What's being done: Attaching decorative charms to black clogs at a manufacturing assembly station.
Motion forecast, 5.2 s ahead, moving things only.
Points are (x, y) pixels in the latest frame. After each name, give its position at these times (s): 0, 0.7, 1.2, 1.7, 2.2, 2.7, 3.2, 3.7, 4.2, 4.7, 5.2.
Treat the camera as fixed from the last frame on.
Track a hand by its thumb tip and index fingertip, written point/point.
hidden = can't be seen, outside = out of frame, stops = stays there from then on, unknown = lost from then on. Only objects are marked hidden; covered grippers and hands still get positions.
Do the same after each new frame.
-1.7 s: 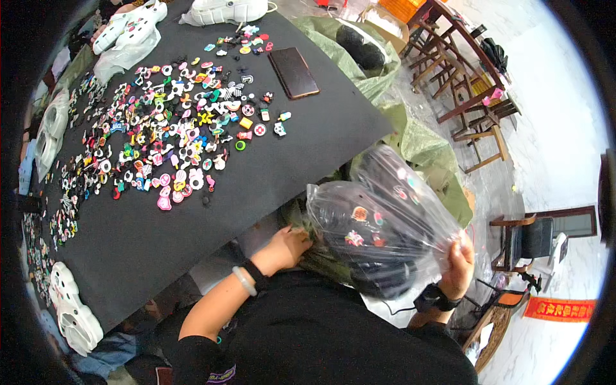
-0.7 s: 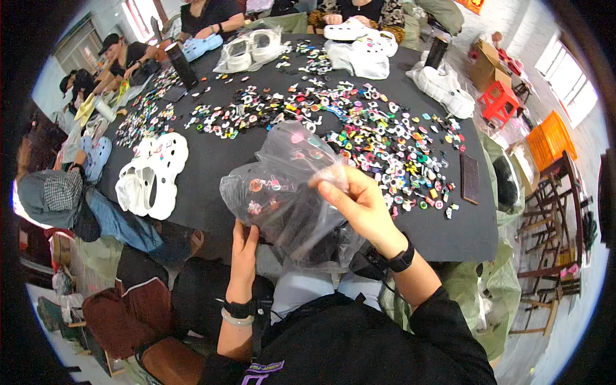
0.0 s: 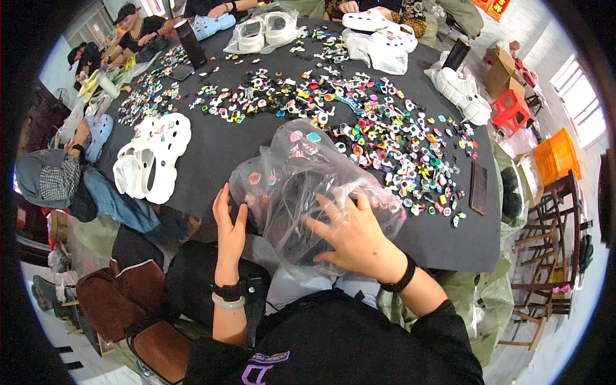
clear plastic bag: (308, 197) (310, 204) (280, 207) (191, 247) (158, 290) (194, 290) (299, 290) (403, 274) (404, 272) (348, 263) (374, 256)
black clog with shell charm: (318, 173) (340, 194) (443, 297) (384, 183) (290, 170) stops
black clog with popsicle charm: (274, 202) (296, 230) (367, 268) (335, 207) (241, 195) stops
thin plastic tag string: hidden hidden (470, 196) (351, 197) (246, 199) (245, 189) stops
left hand: (243, 207)/(227, 185) (244, 187)/(242, 176) (214, 188)/(219, 186) (116, 275)/(118, 259) (107, 341)/(98, 320) (184, 378)/(197, 374) (280, 372)/(275, 367) (343, 307)/(351, 262) (349, 304)/(364, 294) (354, 289)/(371, 265) (332, 277)/(339, 259)
right hand: (321, 253)/(305, 218) (346, 267)/(336, 255) (455, 316)/(437, 300) (420, 255)/(430, 235) (285, 227)/(277, 218) (354, 274)/(345, 238) (310, 314)/(288, 294) (427, 300)/(425, 278) (440, 344)/(423, 303) (386, 278)/(368, 248) (396, 256)/(394, 248)

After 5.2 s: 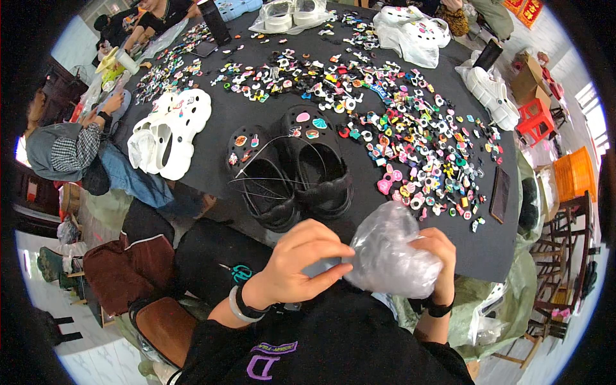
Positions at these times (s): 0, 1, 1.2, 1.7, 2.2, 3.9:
clear plastic bag: (393, 254) (390, 238) (426, 181) (323, 176) (318, 167) (322, 173)
thin plastic tag string: (269, 171) (269, 171) (269, 171) (262, 193) (300, 241) (283, 243)
left hand: (347, 272)/(357, 254) (355, 262)/(356, 218) (344, 212)/(342, 168) (307, 219)/(306, 210) (291, 292)/(294, 279) (239, 274)/(238, 278)
right hand: (413, 256)/(412, 247) (402, 254)/(400, 244) (435, 208)/(441, 194) (354, 183)/(332, 173) (330, 163)/(318, 153) (324, 280)/(312, 274)

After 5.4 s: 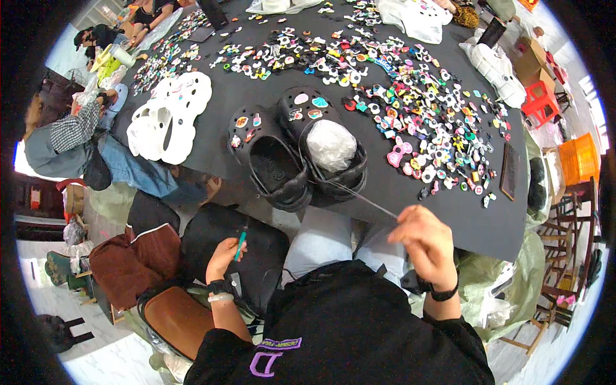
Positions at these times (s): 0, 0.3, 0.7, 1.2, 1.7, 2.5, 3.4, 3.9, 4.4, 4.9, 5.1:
thin plastic tag string: (371, 203) (366, 165) (355, 139) (412, 248) (325, 235) hidden hidden hidden hidden hidden hidden
teal-handled scissors: (241, 244) (245, 254) (250, 256) stops
left hand: (246, 250)/(246, 249) (248, 254)/(245, 258) (248, 218)/(246, 215) (395, 238)/(390, 199) (265, 242)/(271, 249) (275, 333)/(280, 335) (275, 327)/(281, 323) (256, 296)/(262, 296) (205, 246)/(208, 241) (213, 155)/(223, 147) (219, 138)/(225, 122)
right hand: (396, 242)/(389, 240) (375, 193)/(367, 191) (423, 61)/(401, 44) (416, 326)/(403, 328) (385, 235)/(376, 238) (334, 230)/(320, 210) (358, 206)/(347, 184) (369, 209)/(358, 187) (376, 225)/(366, 201) (404, 235)/(395, 211) (407, 239)/(401, 215)

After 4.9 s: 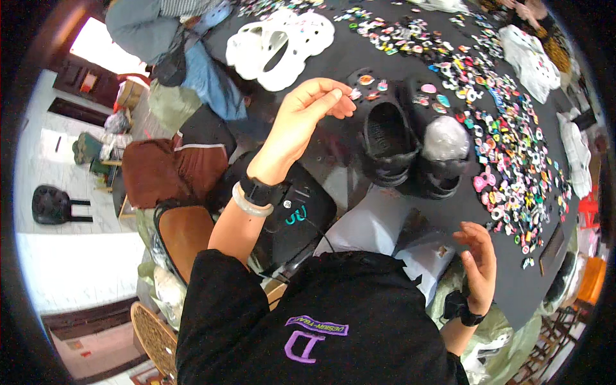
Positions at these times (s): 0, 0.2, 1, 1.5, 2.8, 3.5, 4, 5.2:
clear plastic bag: (446, 139) (446, 139) (439, 144) (410, 150) (340, 110) (375, 90) stops
black clog with shell charm: (435, 137) (435, 137) (432, 134) (421, 141) (372, 146) (381, 136) stops
black clog with popsicle charm: (381, 127) (381, 127) (381, 127) (381, 127) (419, 114) (444, 126) stops
left hand: (335, 94)/(346, 93) (366, 80)/(375, 70) (423, 173)/(422, 146) (381, 176)/(381, 148) (366, 102)/(381, 98) (397, 91)/(419, 84) (389, 110)/(390, 103) (383, 130)/(376, 126)
right hand: (464, 254)/(466, 229) (463, 259)/(467, 235) (429, 202)/(459, 172) (392, 229)/(418, 191) (387, 241)/(403, 201) (441, 225)/(458, 196) (440, 209)/(449, 180) (437, 200)/(439, 189)

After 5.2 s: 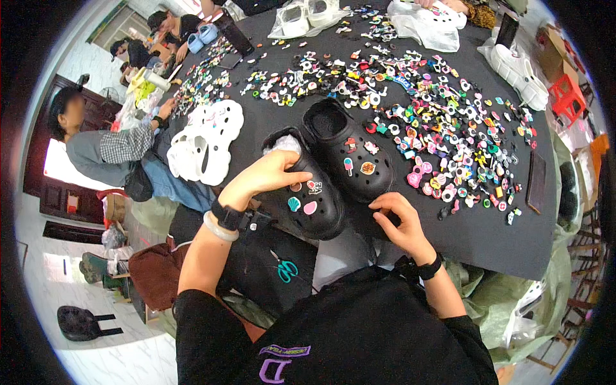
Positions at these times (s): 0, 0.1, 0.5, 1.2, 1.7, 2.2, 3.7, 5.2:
clear plastic bag: (285, 147) (286, 142) (299, 167) (319, 181) (318, 181) (318, 179) (321, 180) (293, 149)
black clog with shell charm: (306, 188) (305, 185) (323, 207) (344, 222) (342, 221) (342, 220) (343, 221) (317, 188)
left hand: (305, 179)/(300, 178) (306, 177)/(305, 178) (325, 202)/(323, 204) (357, 225)/(353, 227) (361, 216)/(360, 223) (361, 213)/(362, 219) (359, 227)/(357, 219) (324, 164)/(315, 160)
right hand: (377, 216)/(373, 207) (376, 212)/(372, 203) (371, 230)/(370, 220) (375, 226)/(377, 227) (351, 239)/(377, 228) (357, 223)/(372, 222) (387, 245)/(392, 247) (556, 230)/(567, 191)

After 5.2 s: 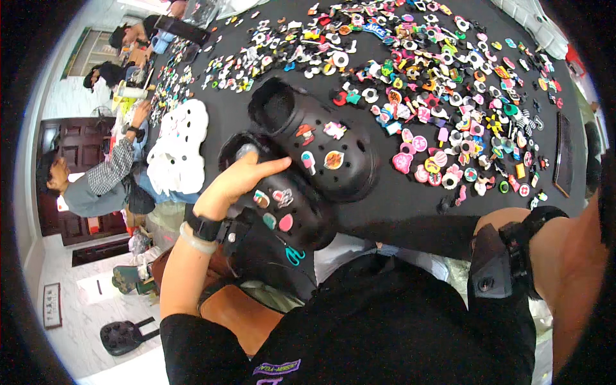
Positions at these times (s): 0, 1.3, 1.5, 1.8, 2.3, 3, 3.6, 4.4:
small green and yellow charm: hidden hidden hidden hidden hidden (410, 61) (391, 86) (370, 151)
left hand: (285, 161)/(283, 153) (280, 168)/(279, 156) (278, 166)/(269, 171) (273, 164)/(261, 175) (284, 162)/(271, 168) (294, 159)/(280, 167) (296, 160)/(287, 163) (275, 161)/(270, 160)

